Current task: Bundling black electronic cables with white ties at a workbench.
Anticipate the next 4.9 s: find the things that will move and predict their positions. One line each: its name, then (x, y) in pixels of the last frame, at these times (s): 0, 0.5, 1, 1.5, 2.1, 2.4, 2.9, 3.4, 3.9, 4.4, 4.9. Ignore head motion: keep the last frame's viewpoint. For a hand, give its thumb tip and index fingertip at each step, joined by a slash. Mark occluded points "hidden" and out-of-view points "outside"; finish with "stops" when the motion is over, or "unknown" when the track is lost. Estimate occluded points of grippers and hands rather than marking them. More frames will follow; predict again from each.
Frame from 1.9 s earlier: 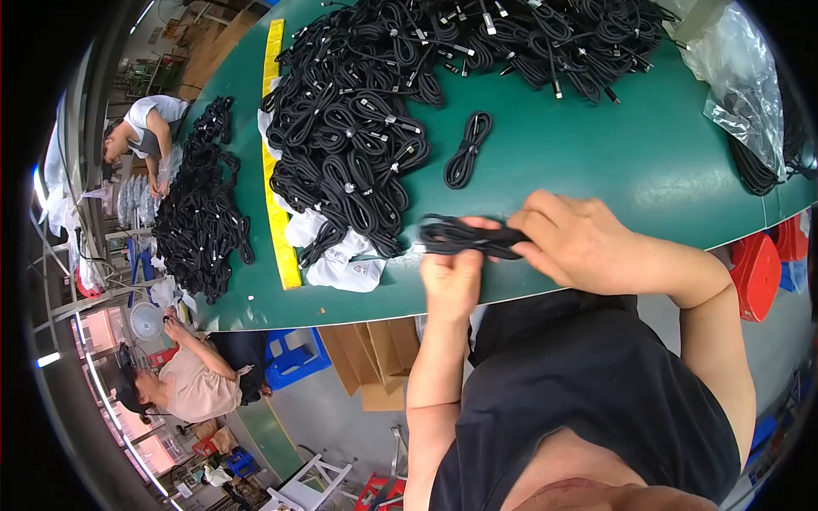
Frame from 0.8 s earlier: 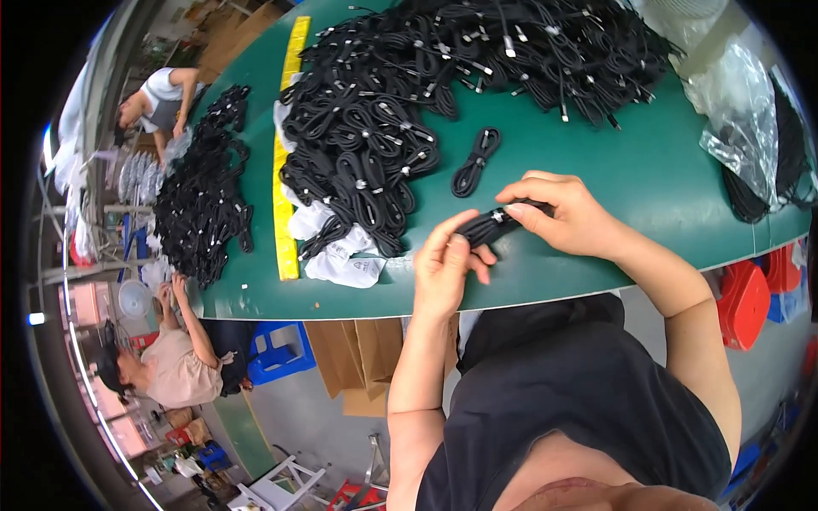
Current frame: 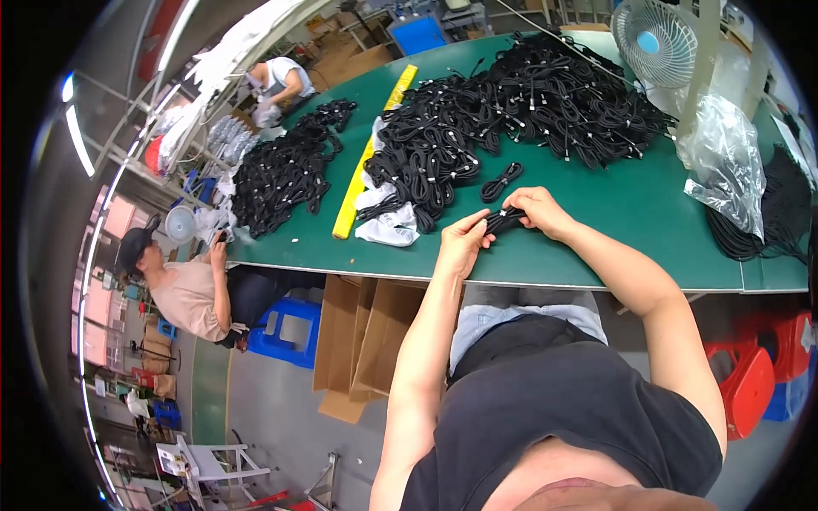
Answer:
coiled black cable: (504, 220) (490, 226) (403, 119) hidden hidden hidden hidden hidden hidden hidden hidden
coiled black cable: hidden hidden hidden (497, 141) (458, 163) (466, 168) (476, 174) (481, 174) (501, 183) (500, 179) (492, 174)
left hand: (482, 220)/(488, 211) (479, 225)/(479, 221) (379, 131)/(391, 133) (458, 151)/(467, 148) (470, 173)/(475, 157) (468, 173)/(482, 160) (482, 183)/(490, 171) (488, 186)/(495, 173) (495, 192)/(516, 194) (491, 186)/(512, 190) (460, 169)/(477, 159)
right hand: (513, 201)/(505, 208) (502, 197)/(504, 205) (499, 212)/(498, 215) (485, 147)/(504, 139) (496, 159)/(497, 150) (504, 185)/(507, 175) (510, 197)/(513, 190) (509, 197)/(513, 192) (513, 170)/(515, 158) (518, 170)/(523, 162) (508, 186)/(503, 164)

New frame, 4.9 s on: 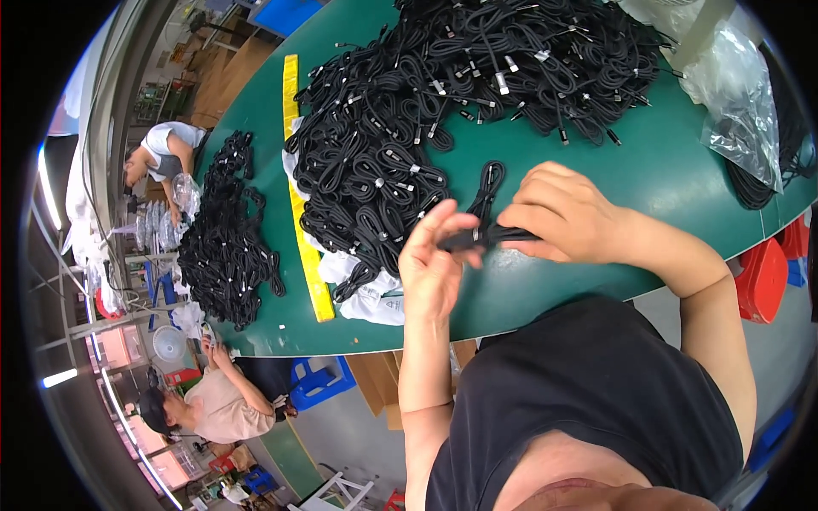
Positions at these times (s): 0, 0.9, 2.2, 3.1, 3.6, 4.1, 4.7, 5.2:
coiled black cable: hidden hidden hidden (463, 102) (456, 209) (439, 218) (484, 255) (507, 237)
left hand: (443, 252)/(450, 202) (495, 259)/(487, 229) (466, 253)/(469, 222) (378, 227)/(393, 199) (466, 217)/(461, 195) (432, 232)/(442, 211) (460, 233)/(477, 216) (489, 243)/(507, 227)
right hand: (517, 247)/(501, 222) (514, 253)/(518, 243) (523, 233)/(514, 212) (462, 125)/(461, 118) (507, 230)/(509, 220) (461, 239)/(468, 227) (485, 227)/(483, 196) (519, 220)/(535, 209)

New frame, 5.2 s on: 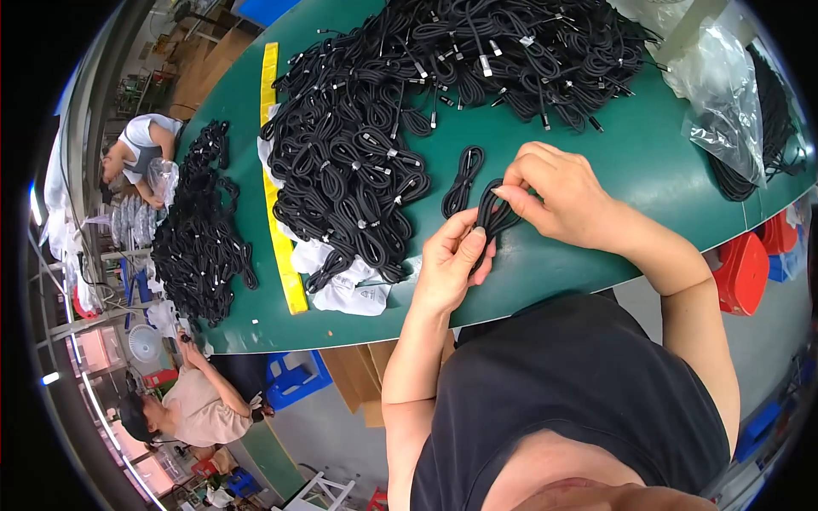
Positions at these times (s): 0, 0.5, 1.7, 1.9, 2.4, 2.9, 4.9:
coiled black cable: (491, 220) (470, 236) (448, 219) (461, 221) (459, 232) hidden hidden
left hand: (472, 226)/(491, 211) (434, 222)/(472, 199) (452, 229)/(452, 209) (452, 231)/(455, 198) (403, 214)/(431, 225) (378, 203)/(399, 181) (415, 228)/(454, 205)
right hand: (504, 201)/(521, 191) (503, 226)/(488, 181) (493, 237)/(485, 214) (490, 233)/(474, 211) (486, 224)/(474, 213) (501, 49)/(499, 39) (486, 220)/(478, 198)

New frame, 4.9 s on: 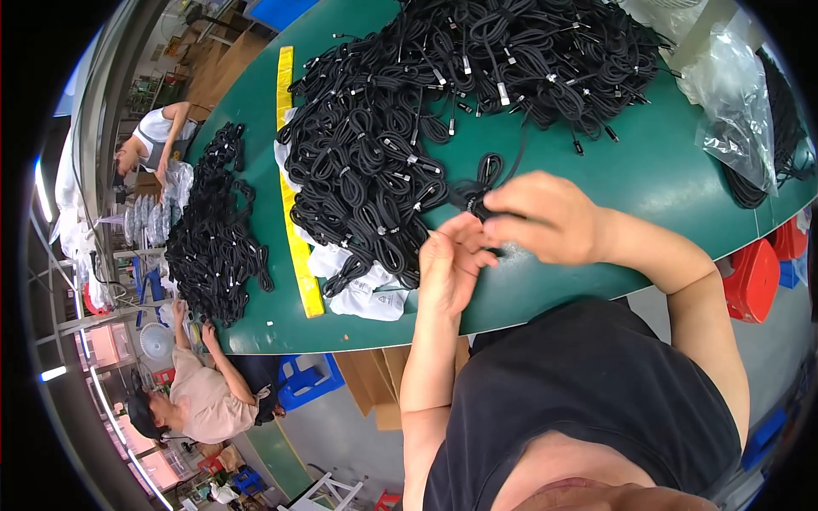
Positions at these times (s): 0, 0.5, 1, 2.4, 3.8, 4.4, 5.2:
coiled black cable: (476, 204) (458, 223) (478, 216) (516, 239) (464, 212) (461, 214) (490, 242)
left hand: (433, 236)/(472, 214) (466, 240)/(454, 200) (488, 232)/(473, 195) (519, 251)/(521, 242) (459, 224)/(471, 192) (447, 225)/(456, 196) (494, 262)/(479, 222)
right hand: (504, 228)/(497, 208) (515, 236)/(518, 225) (509, 241)/(513, 228) (497, 158)/(481, 194) (516, 246)/(520, 236) (514, 230)/(517, 222) (522, 263)/(500, 221)

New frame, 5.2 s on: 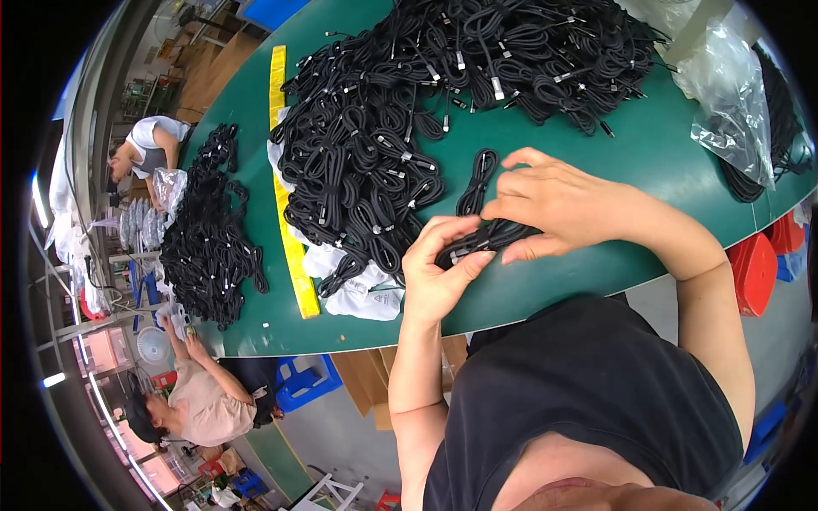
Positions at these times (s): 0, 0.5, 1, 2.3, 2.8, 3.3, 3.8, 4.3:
coiled black cable: (486, 239) (455, 226) (463, 230) (475, 229) (478, 231) hidden hidden hidden
coiled black cable: hidden hidden hidden hidden hidden (468, 212) (471, 204) (464, 191)
left hand: (491, 259)/(475, 219) (464, 242)/(458, 210) (474, 244)/(464, 209) (428, 216)/(465, 226) (441, 209)/(457, 229) (414, 206)/(456, 183) (460, 220)/(440, 179) (450, 215)/(443, 195)
right hand: (519, 260)/(496, 217) (510, 241)/(507, 221) (508, 238)/(502, 225) (497, 226)/(493, 199) (512, 74)/(499, 41) (490, 188)/(457, 186) (506, 213)/(470, 198) (501, 226)/(472, 173)

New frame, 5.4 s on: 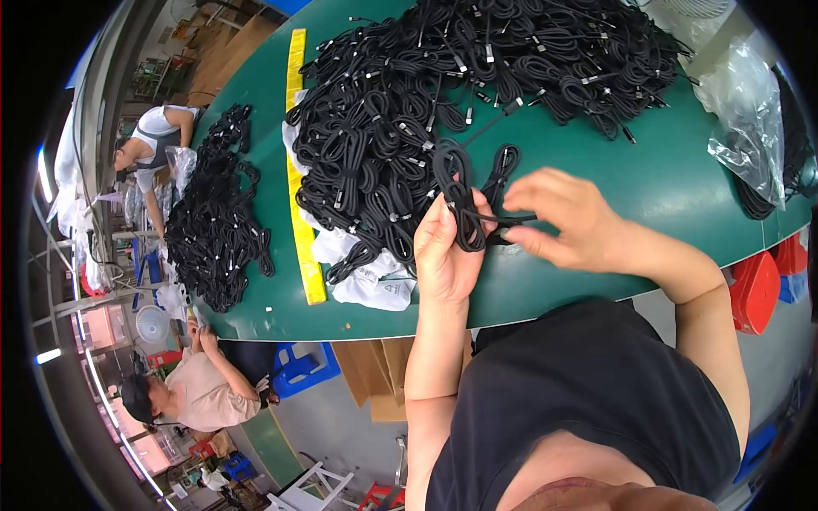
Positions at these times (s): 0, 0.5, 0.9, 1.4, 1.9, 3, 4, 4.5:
coiled black cable: (460, 198) (476, 194) (476, 193) (464, 191) (503, 220) (474, 233) stops
left hand: (440, 208)/(460, 178) (491, 226)/(478, 185) (488, 223)/(481, 182) (471, 216)/(469, 180) (473, 236)/(478, 205) (473, 250)/(471, 216) (478, 245)/(470, 219) (487, 244)/(476, 216)
right hand: (518, 238)/(517, 209) (510, 227)/(518, 221) (512, 228)/(519, 217) (500, 236)/(496, 212) (507, 225)/(489, 201) (528, 248)/(530, 238) (525, 240)/(523, 229) (516, 233)/(501, 214)

